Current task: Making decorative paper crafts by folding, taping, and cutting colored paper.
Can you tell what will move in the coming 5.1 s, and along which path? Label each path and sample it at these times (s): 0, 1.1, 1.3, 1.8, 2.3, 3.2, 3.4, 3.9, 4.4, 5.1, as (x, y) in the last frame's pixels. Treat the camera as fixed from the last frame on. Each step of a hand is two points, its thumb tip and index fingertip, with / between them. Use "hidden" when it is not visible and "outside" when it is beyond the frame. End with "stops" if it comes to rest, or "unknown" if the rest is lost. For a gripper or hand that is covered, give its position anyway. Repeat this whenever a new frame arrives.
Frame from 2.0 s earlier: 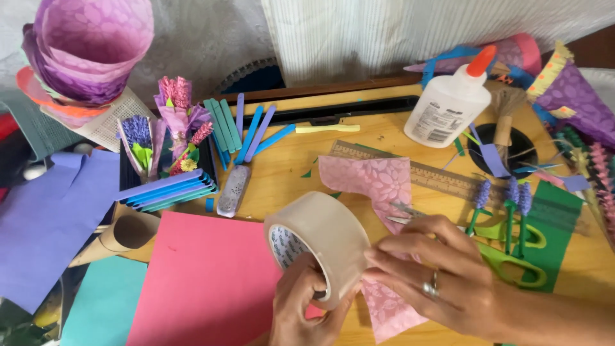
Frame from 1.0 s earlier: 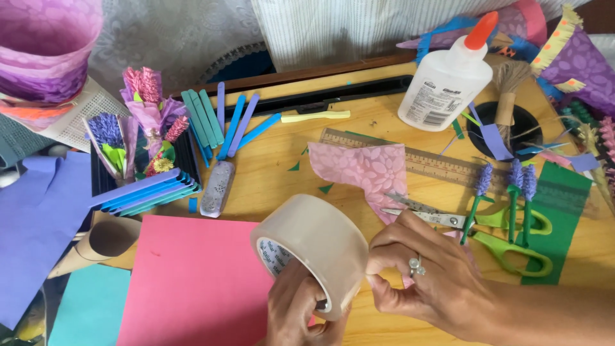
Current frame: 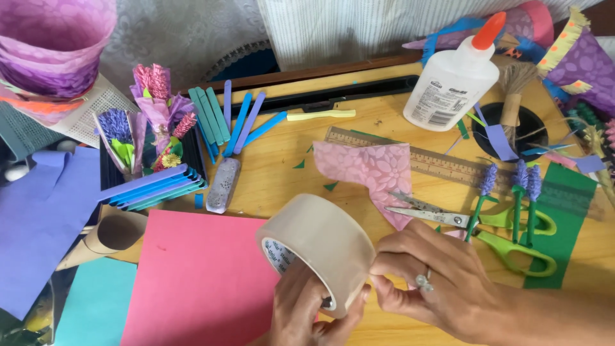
roll of clear tape: (316, 253) (318, 259) (319, 260) (321, 262) (325, 266) (316, 254) (323, 254) (324, 259) outside outside
left hand: (362, 289)/(342, 288) (361, 290)/(342, 293) (362, 291)/(341, 298) (364, 295)/(345, 296) (366, 309)/(340, 307) (359, 290)/(343, 290) (367, 296)/(340, 294) (349, 282)/(329, 252) outside/(370, 275) (372, 328)/(388, 306)
right hand: (377, 267)/(392, 271) (381, 288)/(377, 278) (376, 279)/(383, 278) (383, 285)/(381, 286) (381, 322)/(384, 322) (384, 295)/(365, 288) (382, 328)/(376, 309) (356, 284)/(344, 262) outside/(338, 334) (392, 303)/(365, 294)

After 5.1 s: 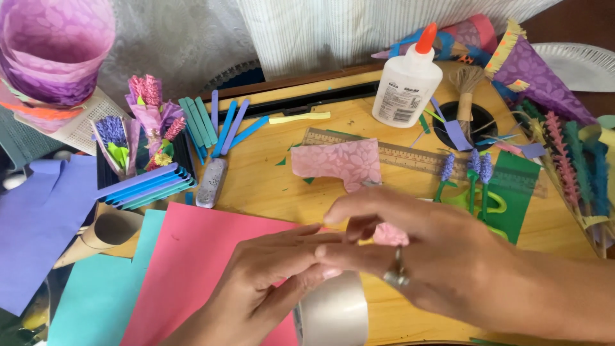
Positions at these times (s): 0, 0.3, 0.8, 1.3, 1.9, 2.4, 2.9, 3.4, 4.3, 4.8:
roll of clear tape: (332, 308) (328, 299) (320, 289) (324, 292) (329, 293) (324, 297) (324, 302) (326, 306) (322, 297) (283, 293)
green-handled scissors: (471, 205) (471, 205) (471, 205) (471, 205) (435, 202) (479, 202) (416, 236) (397, 240) (403, 247) (488, 252)
paper lavender stem: (445, 176) (445, 176) (439, 192) (426, 163) stops
paper lavender stem: (473, 180) (473, 180) (459, 190) (449, 166) stops
paper lavender stem: (484, 185) (484, 185) (467, 194) (443, 177) stops
left hand: (330, 273)/(345, 258) (326, 258)/(353, 248) (313, 253)/(337, 232) (313, 267)/(333, 229) (330, 310)/(340, 242) (326, 321)/(337, 240) (329, 317)/(337, 236) (330, 315)/(336, 238) (324, 324)/(313, 199) (240, 192)/(240, 184)
right hand: (347, 254)/(324, 248) (480, 145)/(437, 131) (480, 190)/(437, 175) (461, 201)/(462, 167) (475, 228)/(478, 209) (536, 252)/(495, 183) (496, 267)/(450, 202) (469, 267)/(445, 228) (482, 251)/(432, 197) unknown

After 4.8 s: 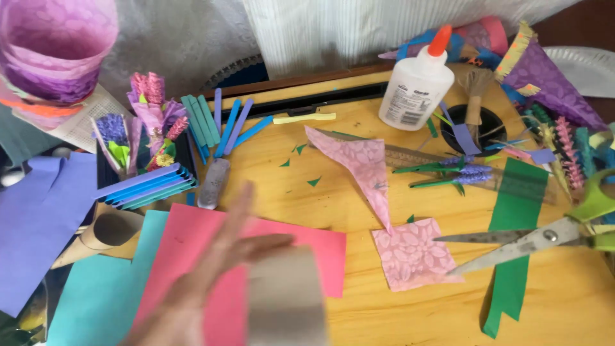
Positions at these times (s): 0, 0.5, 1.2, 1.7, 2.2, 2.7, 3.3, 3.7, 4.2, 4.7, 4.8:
roll of clear tape: (286, 298) (184, 293) (192, 288) stops
green-handled scissors: (492, 261) (554, 266) (527, 254) stops
small piece of clear tape: hidden hidden (422, 283) (409, 256) (400, 237) (404, 247) (395, 247) (390, 244) (388, 238) stops
left hand: (247, 195)/(245, 186) (231, 272)/(269, 240) (355, 321)/(427, 276) (369, 257)/(401, 238) (409, 258)/(401, 241) (400, 250)/(404, 245) (382, 239)/(402, 244) (378, 227)/(387, 265) (382, 226)/(391, 254) (382, 226)/(391, 244) (382, 225)/(391, 245)

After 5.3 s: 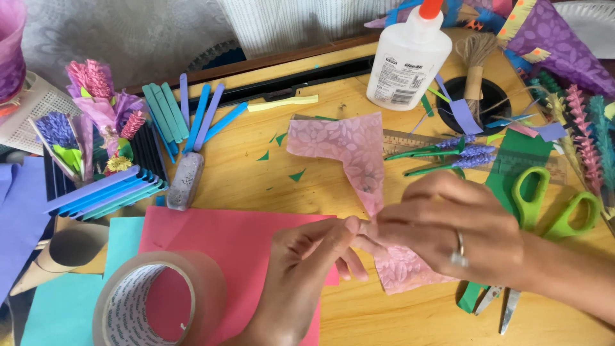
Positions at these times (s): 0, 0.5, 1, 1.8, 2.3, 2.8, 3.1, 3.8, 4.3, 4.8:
green-handled scissors: (527, 238) (527, 238) (527, 238) (527, 238) (524, 245) (526, 242) (540, 260) (513, 264) (503, 267) (490, 269)
small piece of clear tape: (364, 230) (368, 233) (372, 227) (367, 250) (376, 237) (398, 256) (393, 258) (391, 252) (392, 257) (391, 263)
left hand: (352, 224)/(373, 249) (359, 235)/(370, 221) (362, 235)/(374, 213) (351, 227)/(376, 249) (374, 248)/(382, 218) (390, 275)/(403, 242) (392, 275)/(403, 240) (391, 267)/(402, 233) (390, 272)/(400, 240) (391, 278)/(395, 243)
right hand: (394, 241)/(377, 229) (399, 266)/(383, 238) (377, 240)/(371, 208) (397, 237)/(379, 209) (572, 247)/(530, 232) (567, 232)/(548, 202) (584, 236)/(559, 221) (569, 306)/(613, 296) (553, 310)/(514, 255) (543, 306)/(503, 251)

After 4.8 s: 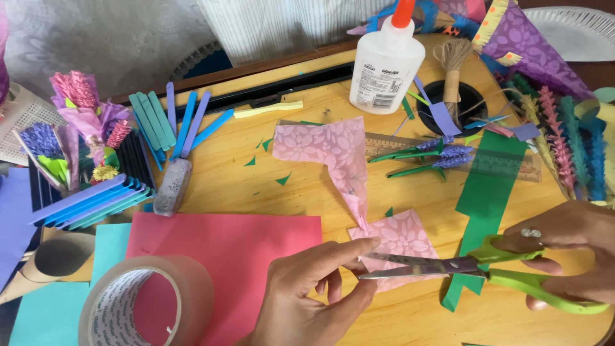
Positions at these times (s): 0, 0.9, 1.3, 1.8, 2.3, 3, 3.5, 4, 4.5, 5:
green-handled scissors: (471, 266) (471, 267) (477, 276) (474, 275) (475, 280) (482, 254) (497, 242) (515, 228) (535, 211) (535, 211)
small piece of clear tape: (370, 263) (375, 263) (372, 275) (377, 281) (362, 283) (390, 285) (411, 287) (411, 290) (428, 327) hidden
left hand: (371, 278)/(373, 244) (380, 279)/(378, 249) (384, 293)/(386, 251) (394, 295)/(392, 260) (389, 298)/(395, 245) (395, 309)/(367, 213) (379, 273)/(373, 207) (358, 272)/(365, 213) outside/(412, 254) (392, 317)/(383, 232)
right hand: (521, 301)/(482, 249) (524, 279)/(497, 265) (528, 304)/(492, 277) (531, 284)/(501, 265) (526, 289)/(493, 273) (553, 281)/(529, 231) unknown

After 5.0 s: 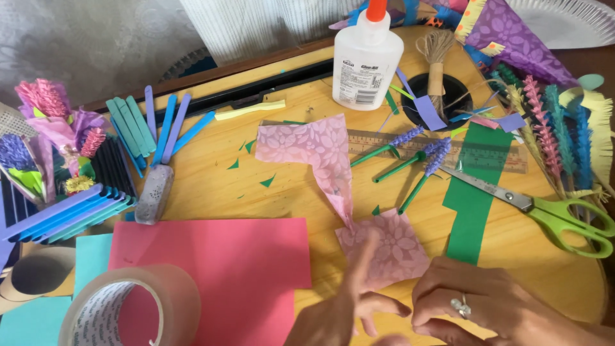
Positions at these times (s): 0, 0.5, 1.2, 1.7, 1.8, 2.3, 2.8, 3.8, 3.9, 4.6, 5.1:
pink floral paper square: (383, 250) (378, 257) (367, 301) (374, 290) (375, 291) (377, 289) (372, 286) (359, 278) stops
left hand: (380, 321)/(371, 232) (349, 270)/(332, 257) (344, 307)/(330, 294) (356, 309)/(357, 310) (355, 311)/(359, 309) (338, 330)/(362, 316) (346, 320)/(365, 312) (370, 296)/(360, 282) (360, 290)/(361, 286) (352, 287)/(359, 278) (352, 288)/(357, 282)
right hand: (421, 328)/(416, 324) (410, 276)/(387, 223) (407, 322)/(386, 285) (413, 320)/(389, 292) (402, 320)/(375, 291) (429, 321)/(387, 304) (401, 299)/(380, 273) (384, 291)/(371, 290) (380, 291)/(367, 291) (393, 300)/(373, 282) (372, 284)/(360, 281)

